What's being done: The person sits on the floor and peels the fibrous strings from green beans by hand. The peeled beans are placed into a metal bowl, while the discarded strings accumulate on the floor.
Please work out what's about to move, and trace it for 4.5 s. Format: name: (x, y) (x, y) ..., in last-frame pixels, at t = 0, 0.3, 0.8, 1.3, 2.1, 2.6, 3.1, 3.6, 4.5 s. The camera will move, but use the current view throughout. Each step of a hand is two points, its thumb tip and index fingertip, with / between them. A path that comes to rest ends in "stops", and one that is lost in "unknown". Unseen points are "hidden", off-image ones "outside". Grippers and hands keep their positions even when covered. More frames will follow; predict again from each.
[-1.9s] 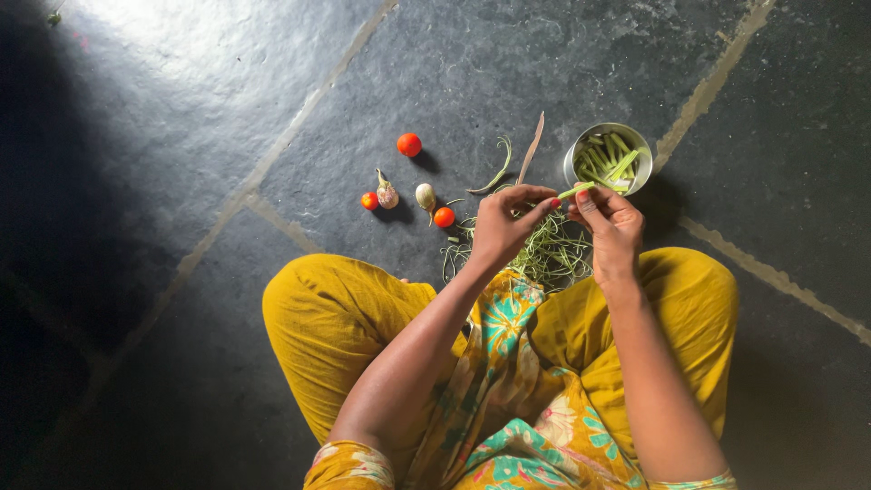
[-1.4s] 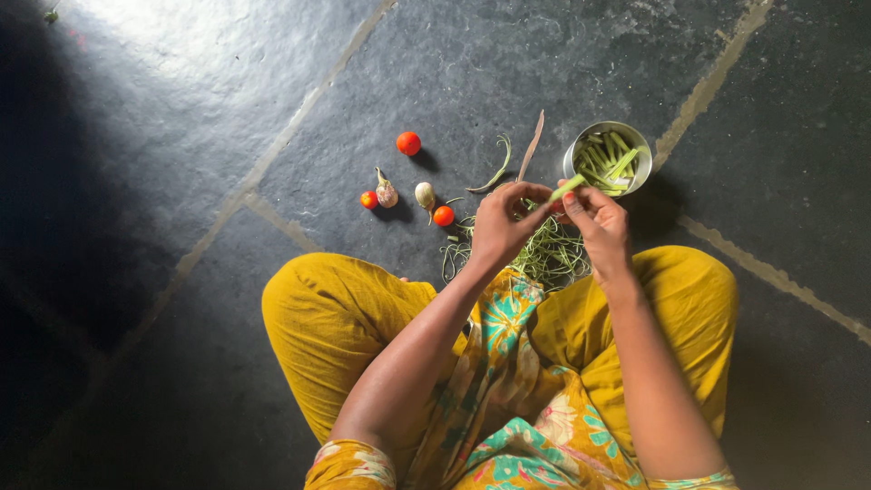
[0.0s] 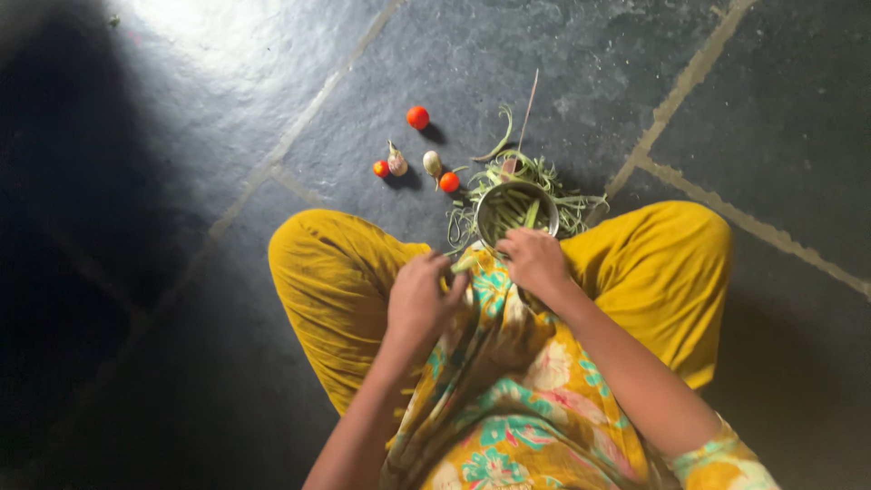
green bean piece: (464, 264) (446, 196) (453, 190) (487, 151) (472, 166) (512, 181) hidden hidden hidden
green bean piece: hidden hidden hidden (540, 198) (540, 182) (572, 186) (581, 184) (561, 185) (585, 179)
left hand: (467, 274)/(451, 266) (438, 210)/(471, 222) (460, 204)/(478, 191) (512, 152)/(505, 159) (513, 167)/(494, 163) (544, 184)/(537, 178) (548, 221)/(543, 212) (547, 187)/(551, 183) (529, 174)/(530, 173)
right hand: (502, 259)/(500, 250) (516, 220)/(514, 213) (487, 226)/(500, 220) (547, 198)/(542, 192) (551, 198)/(553, 182) (560, 192)/(564, 181) (581, 189)/(591, 167) (562, 205)/(569, 185) (588, 185)/(599, 172)

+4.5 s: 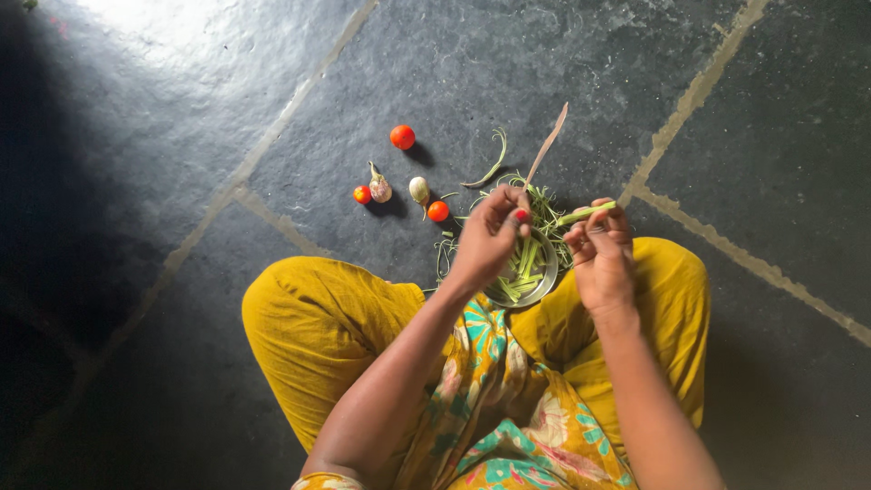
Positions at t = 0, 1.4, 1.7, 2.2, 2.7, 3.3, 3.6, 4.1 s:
green bean piece: (585, 212) (554, 228) (546, 227) (559, 224) stops
left hand: (529, 209)/(530, 207) (542, 252)/(541, 241) (541, 252)/(535, 248) (526, 216)/(526, 209) (501, 220)/(495, 218) (541, 239)/(537, 228) stops
right hand: (589, 221)/(600, 206) (555, 231)/(550, 221) (544, 233)/(543, 222) (562, 225)/(560, 212) (572, 219)/(568, 208) (568, 220)/(567, 202) (566, 224)/(568, 210) (574, 217)/(575, 217)

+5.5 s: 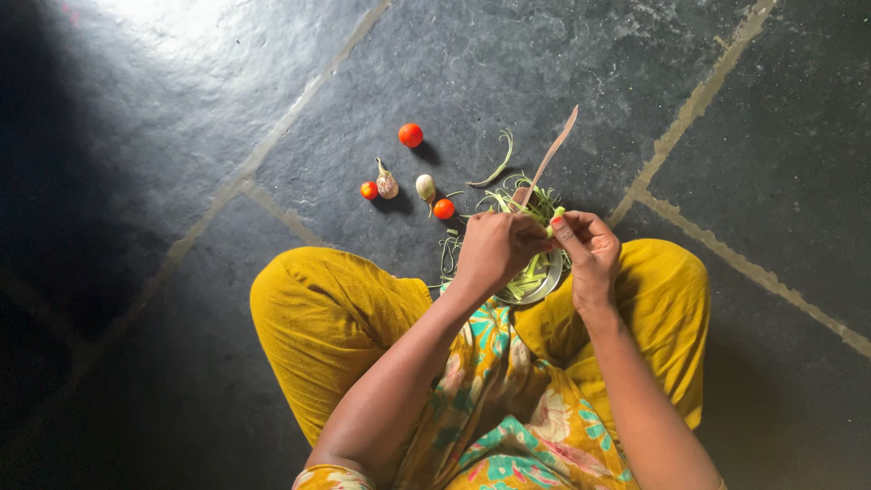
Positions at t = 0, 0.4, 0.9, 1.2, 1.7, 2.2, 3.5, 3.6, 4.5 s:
green bean piece: (555, 220) (561, 219) (567, 221) (566, 222) (567, 218) (554, 227) (553, 217) (551, 218) (571, 212)
left hand: (554, 246)/(536, 242) (547, 237)/(540, 229) (548, 225)/(551, 225) (537, 208)/(546, 207) (549, 232)/(547, 230) (541, 252)/(541, 244) (551, 238)/(535, 242) (553, 240)/(531, 247) (519, 197)/(525, 199)
right hand: (559, 221)/(561, 216) (569, 220)/(566, 214) (581, 219)/(576, 215) (581, 218)/(578, 213) (573, 221)/(569, 215) (560, 226)/(553, 222) (555, 223)/(553, 217) (553, 224)/(552, 218) (578, 215)/(574, 204)

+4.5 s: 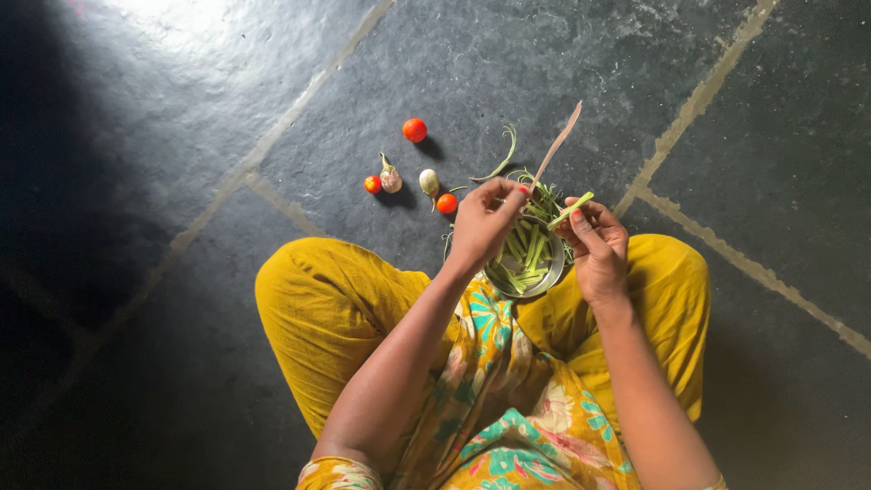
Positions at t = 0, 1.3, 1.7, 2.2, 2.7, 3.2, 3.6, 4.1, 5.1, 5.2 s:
green bean piece: (570, 211) (570, 210) (559, 205) (550, 203) (554, 199) (540, 212) (537, 224) (536, 226) hidden hidden
left hand: (519, 196)/(525, 199) (558, 233)/(556, 211) (537, 197)/(538, 198) (525, 187)/(535, 200) (531, 191)/(534, 187) (530, 200)/(535, 195) (534, 219)/(543, 205) (522, 210)/(530, 189) (510, 223)/(510, 224) (508, 222)/(510, 223)
right hand: (577, 215)/(573, 203) (575, 213)/(578, 202) (579, 213)/(566, 213) (578, 214)/(570, 210) (583, 213)/(578, 208) (548, 225)/(548, 213) (550, 221)/(552, 220) (586, 210)/(588, 208) (521, 248)/(529, 241) (525, 246)/(529, 242)

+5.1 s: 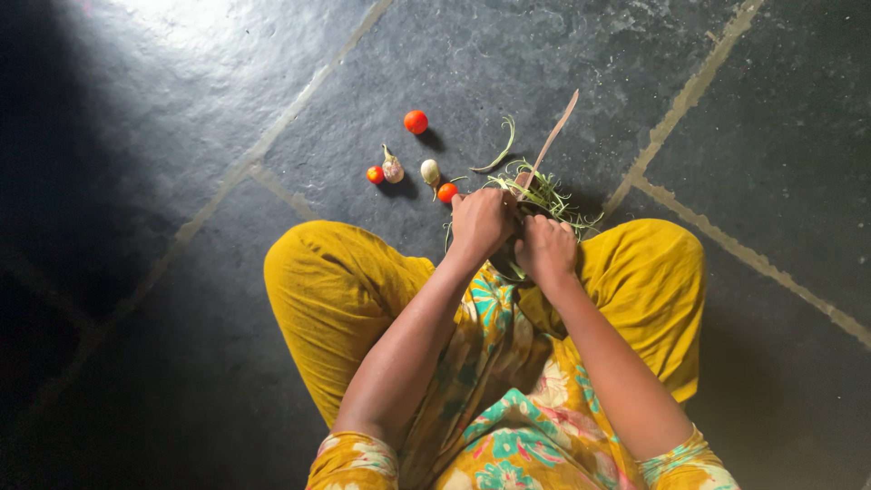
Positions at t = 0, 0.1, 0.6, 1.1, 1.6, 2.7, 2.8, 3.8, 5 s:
green bean piece: hidden hidden (543, 192) (552, 188) (547, 200) (546, 201) (545, 201) (547, 190) (578, 194)
left hand: (511, 211)/(511, 213) (509, 211)/(510, 212) (536, 182)/(534, 176) (542, 177)/(545, 172) (539, 187)/(539, 178) (535, 189)/(541, 191) (534, 190)/(540, 191) (536, 179)/(540, 178) (527, 182)/(519, 189)
right hand: (521, 238)/(529, 231) (525, 235)/(529, 231) (549, 213)/(546, 203) (552, 212)/(555, 201) (545, 220)/(554, 216) (542, 213)/(555, 212) (543, 214)/(554, 211) (544, 207)/(555, 201) (578, 202)/(586, 187)

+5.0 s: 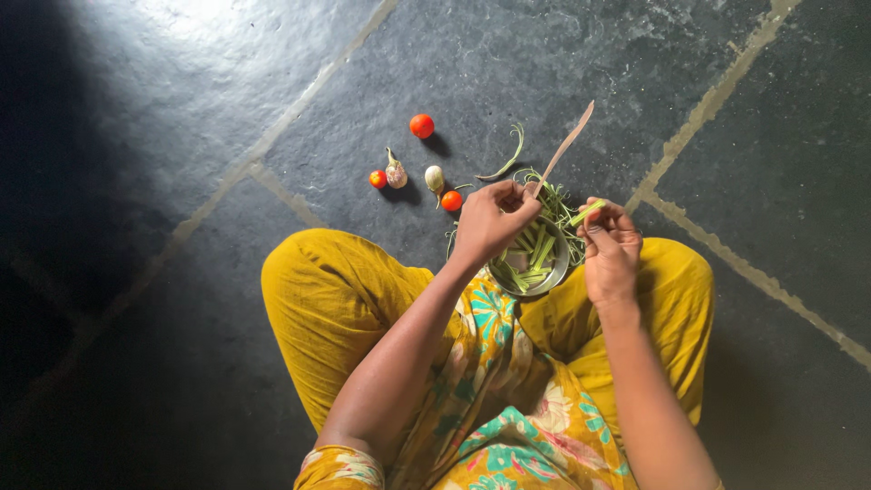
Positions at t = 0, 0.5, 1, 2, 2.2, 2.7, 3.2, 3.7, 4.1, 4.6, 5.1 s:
green bean piece: (587, 212) (578, 212) (575, 210) (596, 208) (592, 209) (560, 210) stops
left hand: (533, 201)/(525, 207) (532, 204)/(516, 174) (563, 210)/(561, 201) (513, 194)/(501, 154) (557, 207)/(556, 177) (562, 201)/(561, 192) (557, 200)/(562, 189) (553, 196)/(556, 189) (550, 200)/(555, 199) stops
right hand: (585, 221)/(595, 206) (588, 215)/(585, 200) (576, 216)/(571, 203) (613, 205)/(603, 192) (606, 208)/(601, 192) (570, 220)/(565, 209) (564, 220)/(564, 206) (564, 219)/(568, 208) (557, 222)/(562, 208) (558, 226)/(558, 219) (560, 225)/(561, 211)

